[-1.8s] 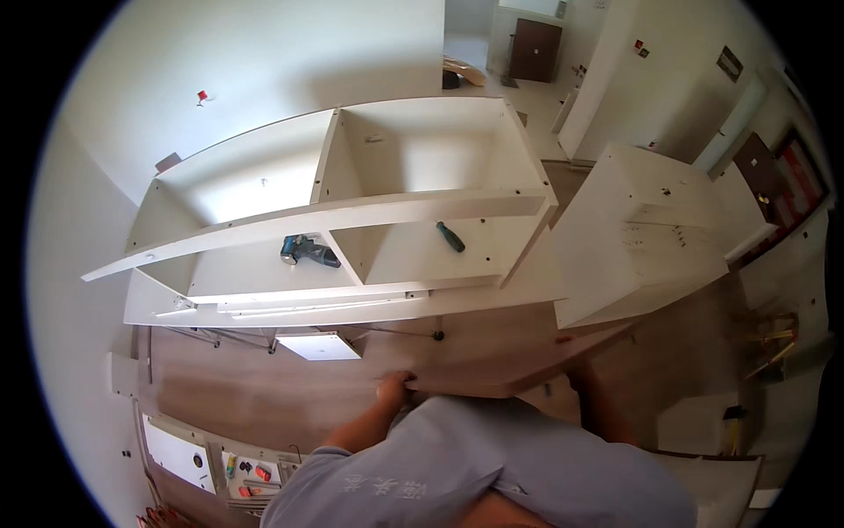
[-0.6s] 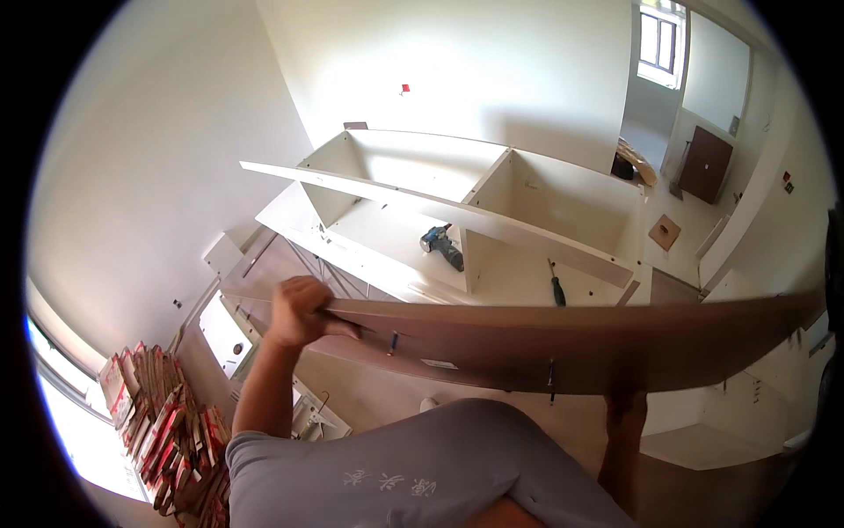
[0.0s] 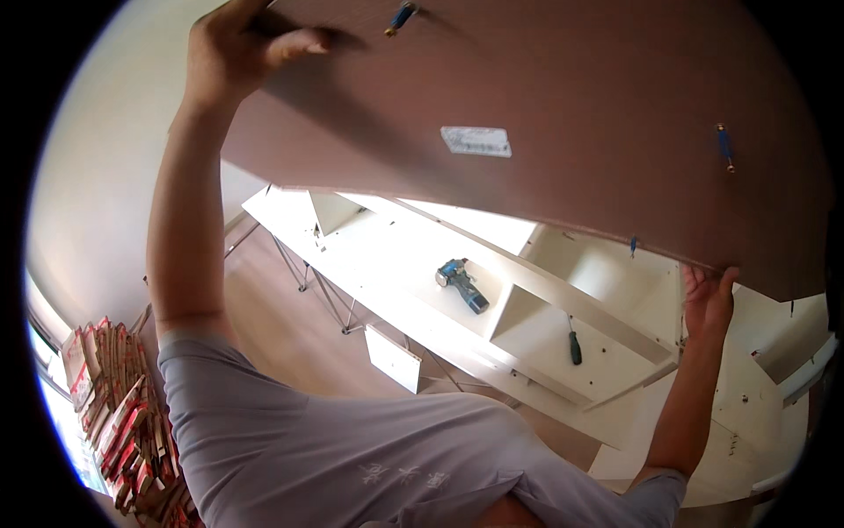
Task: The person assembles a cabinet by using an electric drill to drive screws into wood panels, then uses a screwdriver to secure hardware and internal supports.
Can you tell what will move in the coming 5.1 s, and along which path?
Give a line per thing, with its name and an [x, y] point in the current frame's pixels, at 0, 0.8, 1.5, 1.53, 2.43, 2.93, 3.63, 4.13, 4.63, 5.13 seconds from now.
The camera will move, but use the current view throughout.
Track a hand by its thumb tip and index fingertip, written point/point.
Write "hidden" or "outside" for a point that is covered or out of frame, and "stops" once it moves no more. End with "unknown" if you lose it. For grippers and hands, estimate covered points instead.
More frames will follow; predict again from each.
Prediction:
large brown wooden panel: [554, 132] [512, 97] [509, 103] [510, 104] [534, 168] [543, 175] [534, 199] [518, 234] [524, 242] [531, 237]
left hand: [316, 53]/[279, 8] [357, 71]/[336, 49] [372, 82]/[348, 65] [374, 84]/[349, 66] [387, 116]/[367, 97] [418, 126]/[399, 106] [409, 154]/[405, 133] [399, 219]/[407, 184] [395, 212]/[406, 189] [392, 202]/[405, 189]
right hand: [735, 270]/[719, 244] [673, 192]/[672, 172] [676, 172]/[679, 155] [675, 172]/[680, 155] [654, 212]/[651, 201] [645, 225]/[639, 217] [639, 259]/[631, 255] [598, 339]/[598, 333] [563, 326]/[566, 322] [570, 327]/[569, 327]

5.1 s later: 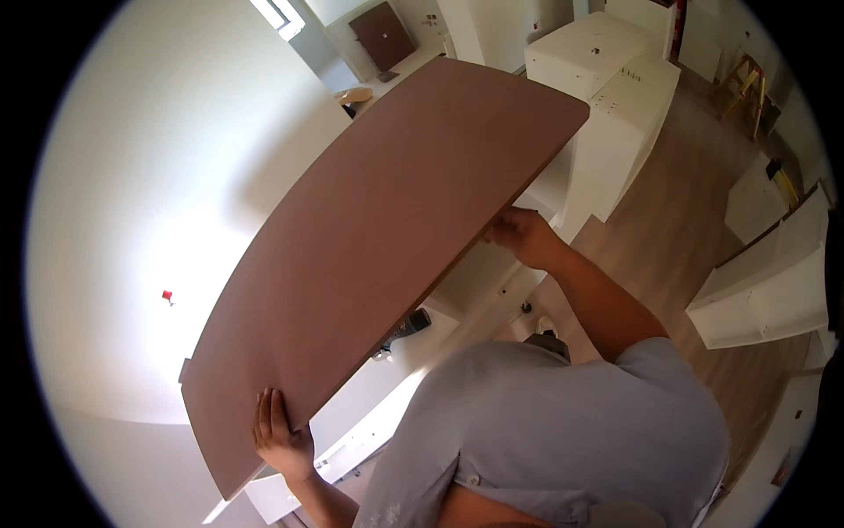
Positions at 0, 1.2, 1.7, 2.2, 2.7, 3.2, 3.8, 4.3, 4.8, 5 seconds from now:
large brown wooden panel: [363, 244] [381, 225] [429, 176] [425, 154] [473, 110] [448, 129] [435, 134] [406, 157] [400, 191] [400, 191]
left hand: [290, 411]/[275, 394] [312, 398]/[279, 385] [435, 276]/[389, 245] [461, 233]/[428, 203] [566, 165]/[489, 126] [570, 138]/[512, 126] [582, 106]/[525, 90] [578, 106]/[524, 108] [586, 155]/[561, 134] [571, 244]/[565, 229]
right hand: [490, 231]/[487, 230] [535, 180]/[520, 154] [596, 209]/[592, 198] [555, 190]/[538, 146] [547, 188]/[532, 145] [547, 188]/[532, 143] [546, 189]/[530, 145] [546, 186]/[530, 143] [550, 184]/[534, 140] [544, 184]/[533, 154]

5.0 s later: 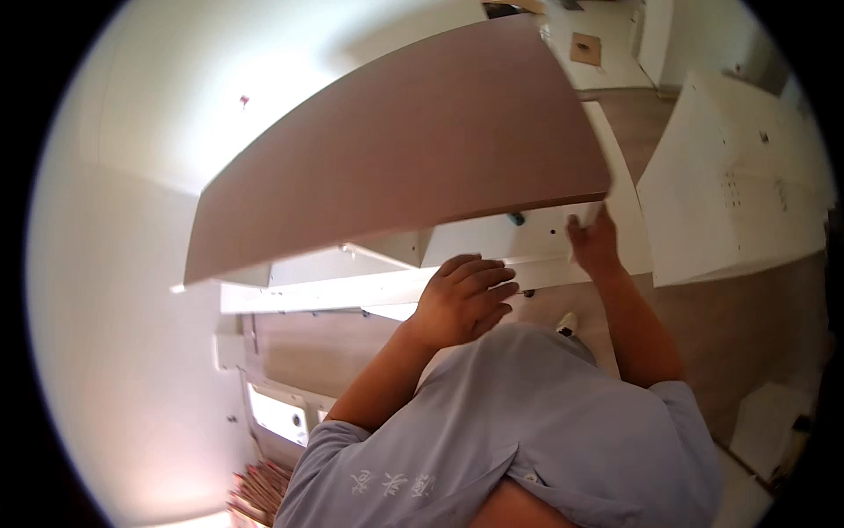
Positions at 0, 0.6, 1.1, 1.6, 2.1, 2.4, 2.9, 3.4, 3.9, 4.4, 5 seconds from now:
large brown wooden panel: [409, 152] [409, 152] [409, 152] [409, 152] [409, 152] [409, 152] [409, 152] [409, 152] [351, 140] [288, 177] [235, 238]
left hand: [502, 308]/[508, 291] [419, 457]/[420, 457] [448, 414]/[454, 414] [450, 445]/[456, 446] [459, 411]/[465, 411] [484, 393]/[487, 393] [488, 382]/[490, 382] [498, 402]/[500, 402] [500, 408]/[503, 409] [489, 415]/[492, 415] [343, 311]/[345, 304]
right hand: [572, 221]/[585, 183] [538, 322]/[540, 307] [395, 343]/[391, 332] [398, 348]/[398, 341] [467, 345]/[464, 339] [559, 316]/[554, 311] [742, 99]/[709, 86] [671, 28]/[621, 12] [541, 155]/[517, 109] [441, 190]/[415, 136] [362, 299]/[341, 287]

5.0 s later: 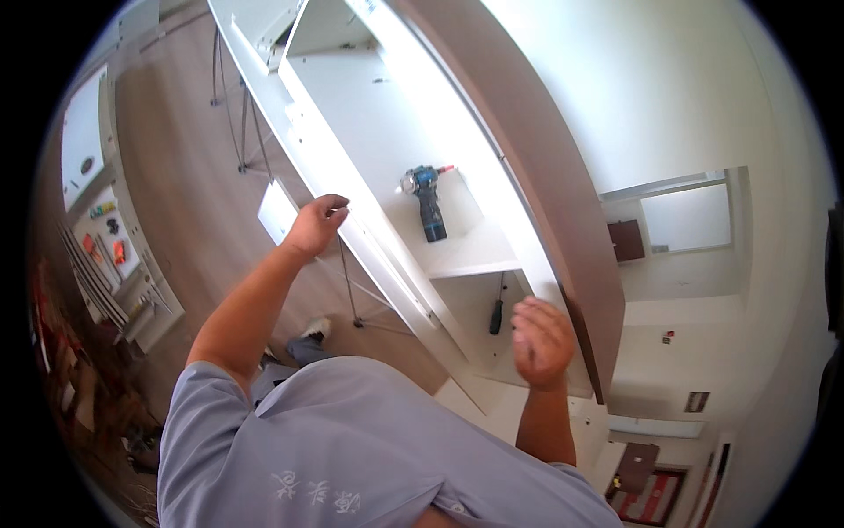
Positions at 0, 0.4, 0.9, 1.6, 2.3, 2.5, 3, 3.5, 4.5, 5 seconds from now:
large brown wooden panel: [541, 158] [541, 158] [541, 158] [454, 55] [453, 48] [446, 43] [459, 46] [474, 49] [537, 150] [537, 150]
left hand: [344, 211]/[344, 204] [354, 79]/[347, 67] outside outside outside outside outside outside outside outside
right hand: [518, 330]/[523, 307] [482, 223]/[512, 204] [493, 194]/[519, 206] [503, 217]/[524, 213] [484, 203]/[499, 196] [484, 203]/[498, 195] [478, 182]/[500, 176] [483, 171]/[508, 168] [475, 214]/[496, 221] [479, 200]/[493, 202]

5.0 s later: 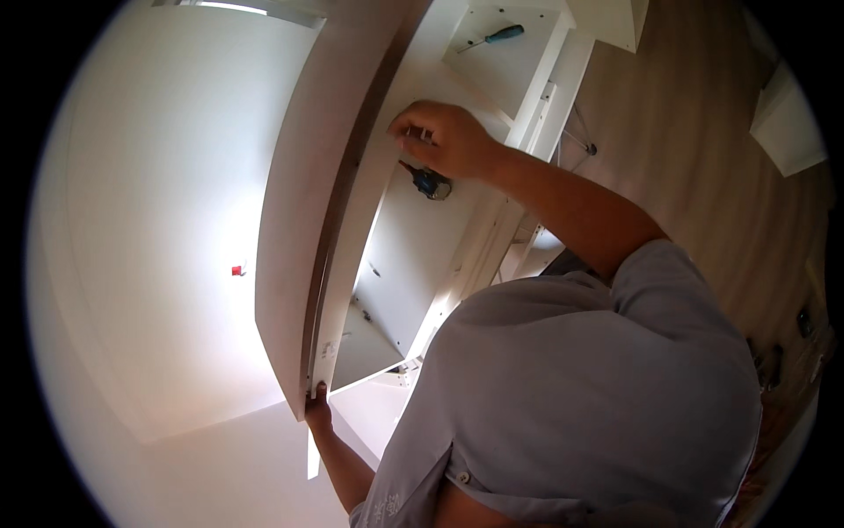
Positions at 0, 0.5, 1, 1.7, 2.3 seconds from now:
green-handled screwdriver: [498, 36] [498, 36] [497, 37] [560, 83] [487, 134]
left hand: [323, 385]/[305, 383] [312, 400]/[299, 410] [310, 371]/[291, 353] [306, 375]/[290, 352] [309, 367]/[287, 350]
right hand: [405, 152]/[397, 138] [419, 152]/[408, 137] [512, 48]/[508, 27] [564, 93]/[562, 89] [511, 152]/[497, 127]

